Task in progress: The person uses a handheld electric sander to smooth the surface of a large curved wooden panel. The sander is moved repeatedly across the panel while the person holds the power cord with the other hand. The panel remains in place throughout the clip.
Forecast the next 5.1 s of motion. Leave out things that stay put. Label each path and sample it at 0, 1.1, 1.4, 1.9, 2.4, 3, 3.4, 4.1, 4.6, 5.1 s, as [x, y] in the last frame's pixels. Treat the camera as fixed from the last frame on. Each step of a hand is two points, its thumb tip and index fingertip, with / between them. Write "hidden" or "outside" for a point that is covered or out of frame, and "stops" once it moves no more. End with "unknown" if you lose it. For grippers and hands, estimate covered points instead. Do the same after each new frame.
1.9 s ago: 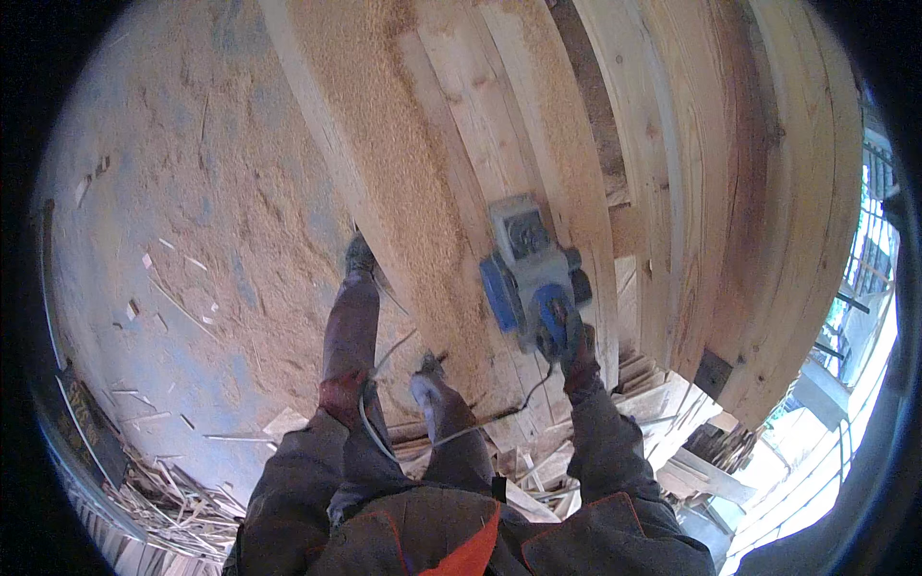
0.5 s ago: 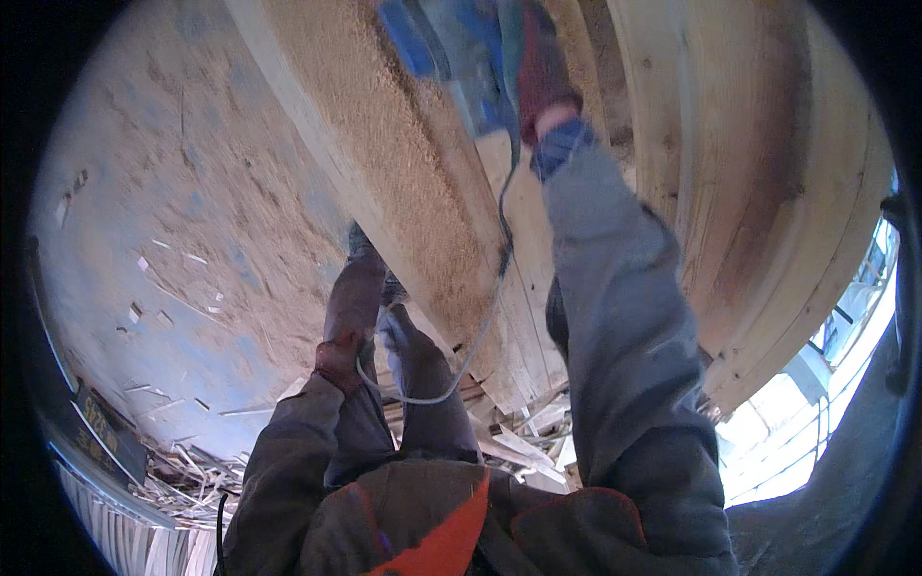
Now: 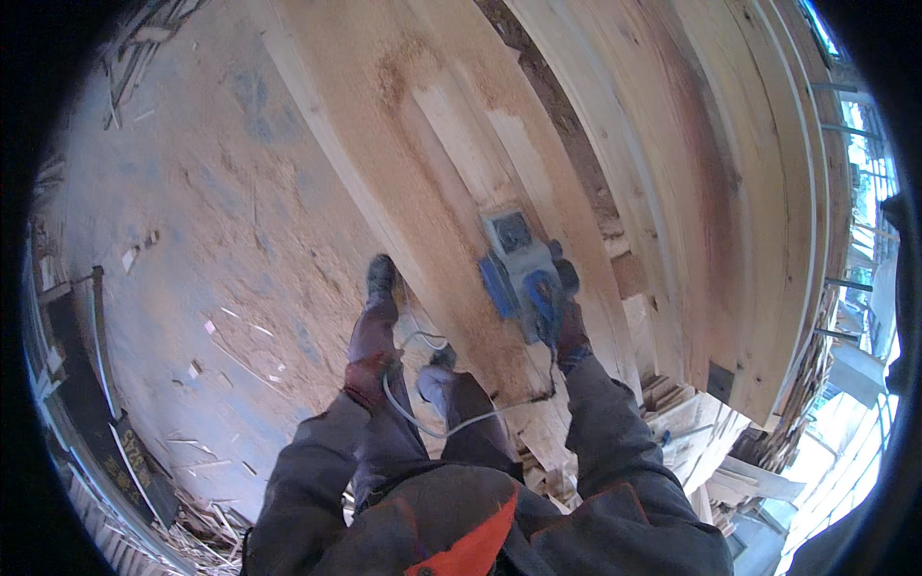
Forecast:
blue and grey electric sander: [527, 274] [398, 34] [442, 81] [546, 271] [493, 154] [429, 46] [511, 155] [475, 83] [410, 2] [445, 122]
grey power cord: [475, 419] [460, 326] [455, 338] [435, 386] [445, 359] [471, 314] [461, 350] [466, 337] [487, 269] [422, 305]
left hand: [395, 376]/[389, 355] [357, 312]/[363, 297] [358, 317]/[366, 297] [357, 325]/[367, 298] [359, 309]/[369, 283] [358, 315]/[367, 288] [372, 303]/[374, 283] [378, 285]/[378, 265] [377, 265]/[378, 239] [324, 273]/[324, 245]
right hand: [549, 304]/[540, 288] [408, 23]/[417, 23] [473, 83]/[461, 90] [581, 308]/[567, 303] [516, 196]/[522, 185] [449, 39]/[457, 38] [549, 181]/[534, 178] [500, 105]/[499, 94] outside [474, 141]/[458, 141]

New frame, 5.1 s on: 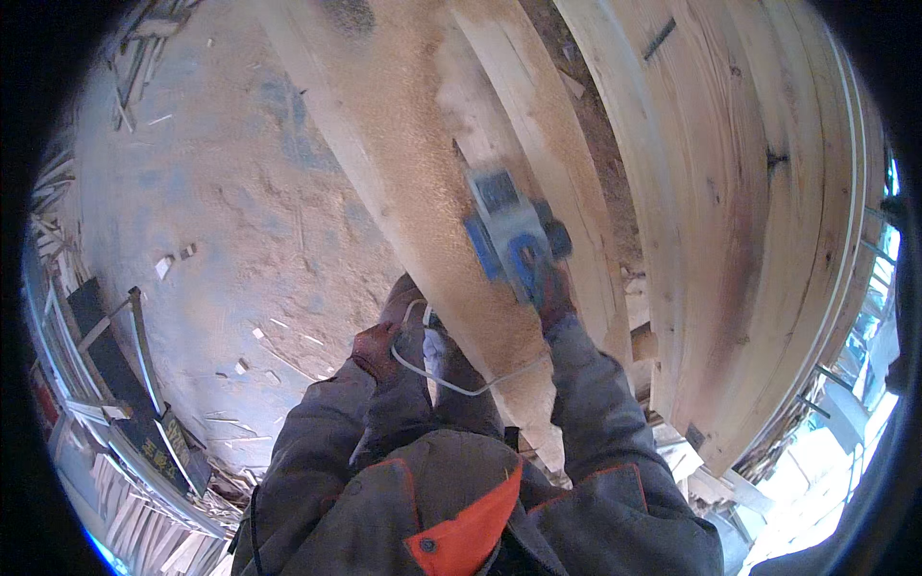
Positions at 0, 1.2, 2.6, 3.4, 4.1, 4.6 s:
blue and grey electric sander: [516, 235] [397, 5] [403, 10] [404, 2] [512, 161] outside
grey power cord: [483, 389] [468, 282] [453, 298] [462, 254] [414, 301] [416, 227]
left hand: [402, 356]/[399, 329] [367, 267]/[371, 249] [364, 284]/[369, 268] [353, 274]/[358, 248] [336, 235]/[346, 217] [327, 200]/[333, 183]
right hand: [541, 267]/[525, 255] [420, 10]/outside [430, 9]/[435, 16] outside/[433, 8] [534, 197]/[533, 188] outside

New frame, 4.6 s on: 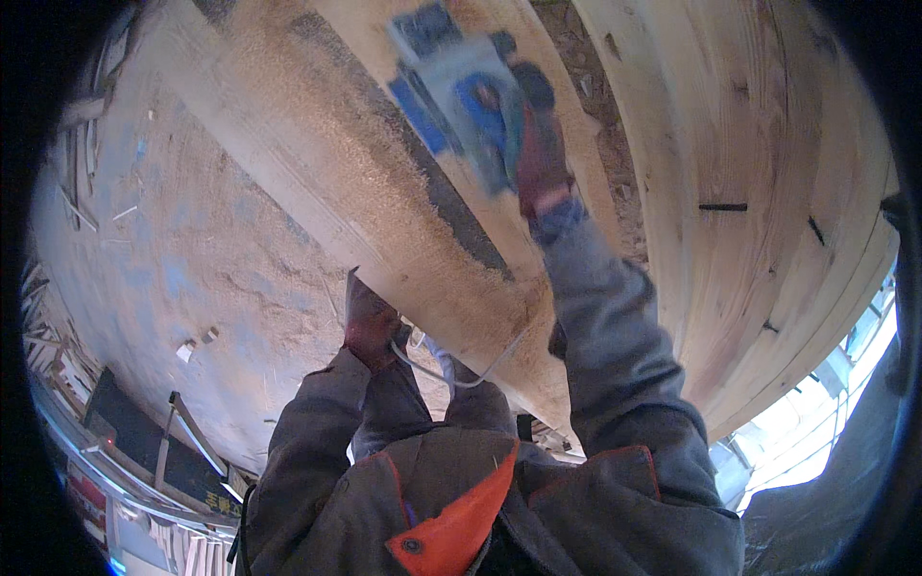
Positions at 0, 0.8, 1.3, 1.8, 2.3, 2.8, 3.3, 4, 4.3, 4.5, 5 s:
blue and grey electric sander: [465, 95] [526, 224] [499, 177] [449, 81] outside [485, 115] [574, 301] [502, 87] outside [475, 60] [596, 271]
grey power cord: [493, 366] [494, 375] [484, 380] [481, 366] [497, 324] [504, 346] [481, 394] [489, 365] [516, 308] [519, 312] [493, 387]
left hand: [400, 347]/[397, 324] [398, 357]/[402, 327] [394, 346]/[398, 316] [391, 288]/[393, 260] [391, 309]/[393, 286] [392, 350]/[396, 320] [385, 351]/[393, 315] [397, 341]/[399, 318] [401, 309]/[402, 287] [393, 334]/[393, 311] [392, 349]/[401, 321]
right hand: [501, 117]/[496, 99] [540, 280]/[552, 250] [535, 229]/[535, 220] [509, 96]/[491, 101] outside [536, 140]/[521, 121] [606, 339]/[585, 336] [548, 111]/[532, 103] outside [459, 23]/[468, 7] [626, 297]/[612, 285]

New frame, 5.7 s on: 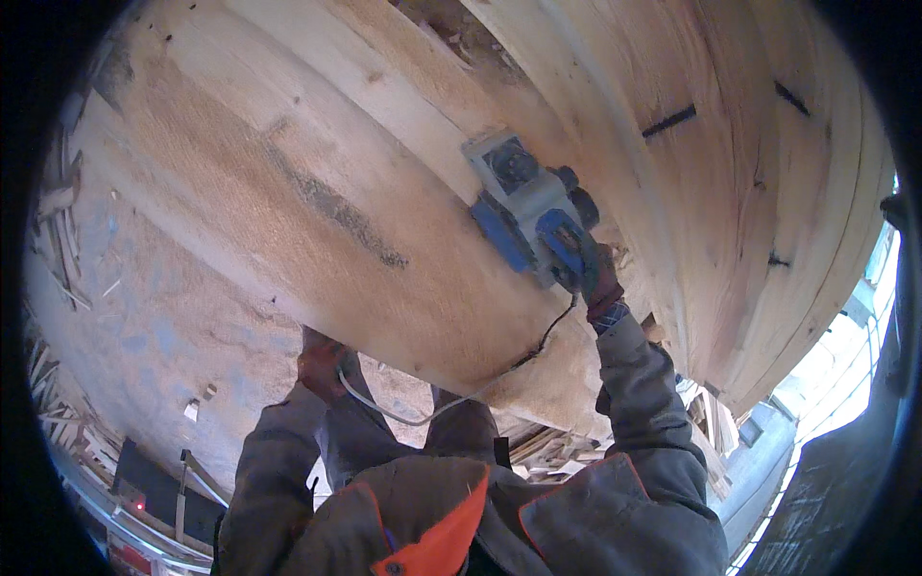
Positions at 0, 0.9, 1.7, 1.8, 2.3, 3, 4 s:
blue and grey electric sander: [533, 212] [391, 70] [583, 287] [570, 257] [504, 144] [365, 26] [510, 198]
grey power cord: [461, 400] [472, 350] [469, 402] [465, 403] [469, 379] [466, 330] [455, 394]
left hand: [343, 383]/[342, 349] [347, 371]/[345, 348] [342, 380]/[338, 349] [346, 379]/[341, 349] [347, 384]/[345, 354] [340, 353]/[335, 348] [342, 369]/[339, 338]
right hand: [575, 246]/[559, 229] [447, 48]/[429, 46] [616, 320]/[601, 317] [608, 291]/[592, 283] [540, 195]/[534, 162] outside [543, 243]/[542, 219]

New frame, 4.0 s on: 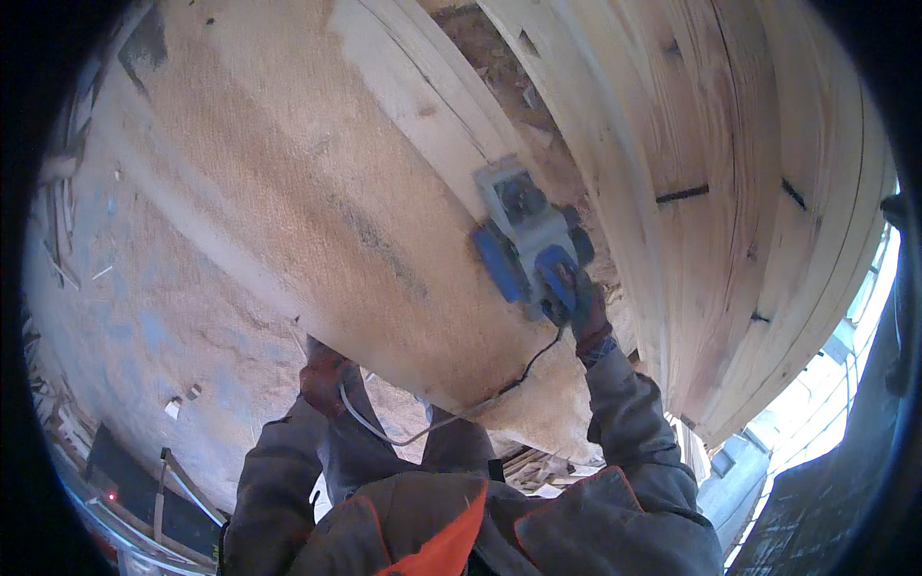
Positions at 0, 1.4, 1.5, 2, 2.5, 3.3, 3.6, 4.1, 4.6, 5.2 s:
blue and grey electric sander: [532, 242] [450, 232] [451, 228] [402, 33] [424, 221] [368, 7] [367, 108] [347, 96] outside [331, 69]
grey power cord: [455, 418] [432, 420] [434, 420] [450, 376] [440, 413] [454, 365] [453, 397] [451, 399] [451, 357] [404, 420]
left hand: [345, 386]/[344, 356] [348, 384]/[348, 354] [348, 382]/[348, 352] [346, 381]/[343, 354] [355, 370]/[349, 350] [348, 388]/[345, 356] [354, 377]/[351, 356] [360, 383]/[353, 352] [350, 380]/[346, 352] [319, 402]/[309, 369]
right hand: [559, 287]/[558, 264] [487, 247]/[469, 233] [485, 257]/[469, 243] [458, 23]/[438, 25] [457, 249]/[440, 229] outside [409, 97]/[378, 102] [379, 88]/[361, 105] outside [358, 69]/[342, 73]

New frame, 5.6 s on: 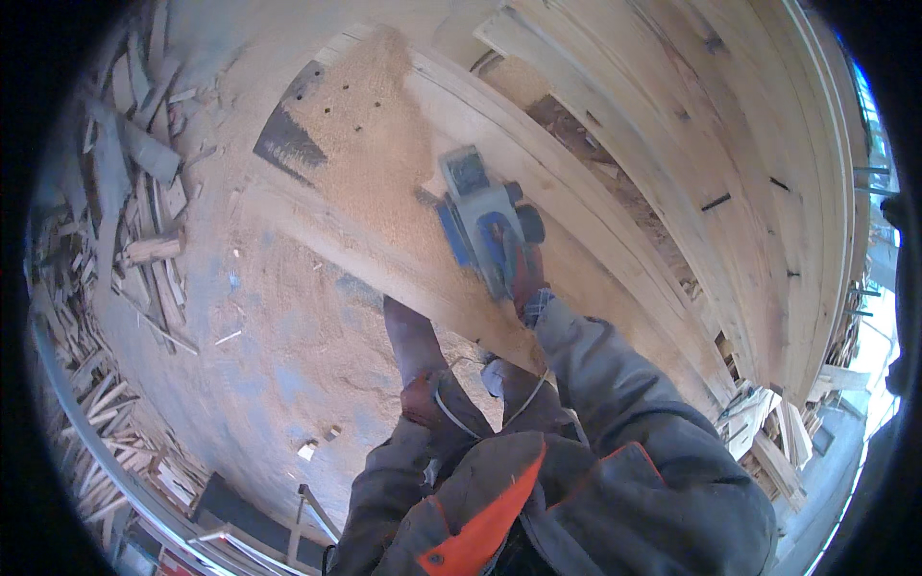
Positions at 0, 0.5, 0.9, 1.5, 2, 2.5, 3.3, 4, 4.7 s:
blue and grey electric sander: [484, 220] [433, 73] [438, 125] [423, 115] [425, 94] [490, 216] [483, 149] [474, 99] [466, 119]
grey power cord: [511, 420] [484, 384] [472, 383] [473, 373] [483, 354] [482, 393] [496, 377] [502, 365] [495, 362]
left hand: [440, 385]/[435, 371] [396, 365]/[397, 356] [391, 364]/[396, 342] [407, 349]/[409, 333] [393, 368]/[401, 337] [415, 359]/[418, 339] [416, 362]/[418, 341] [416, 359]/[417, 343] [415, 353]/[417, 335]
right hand: [514, 243]/[503, 232] [450, 81]/[459, 68] [464, 124]/[457, 124] [445, 121]/[440, 115] [443, 95]/[456, 87] [502, 253]/[509, 236] [521, 163]/[504, 154] [521, 134]/[520, 116] [488, 127]/[486, 125]

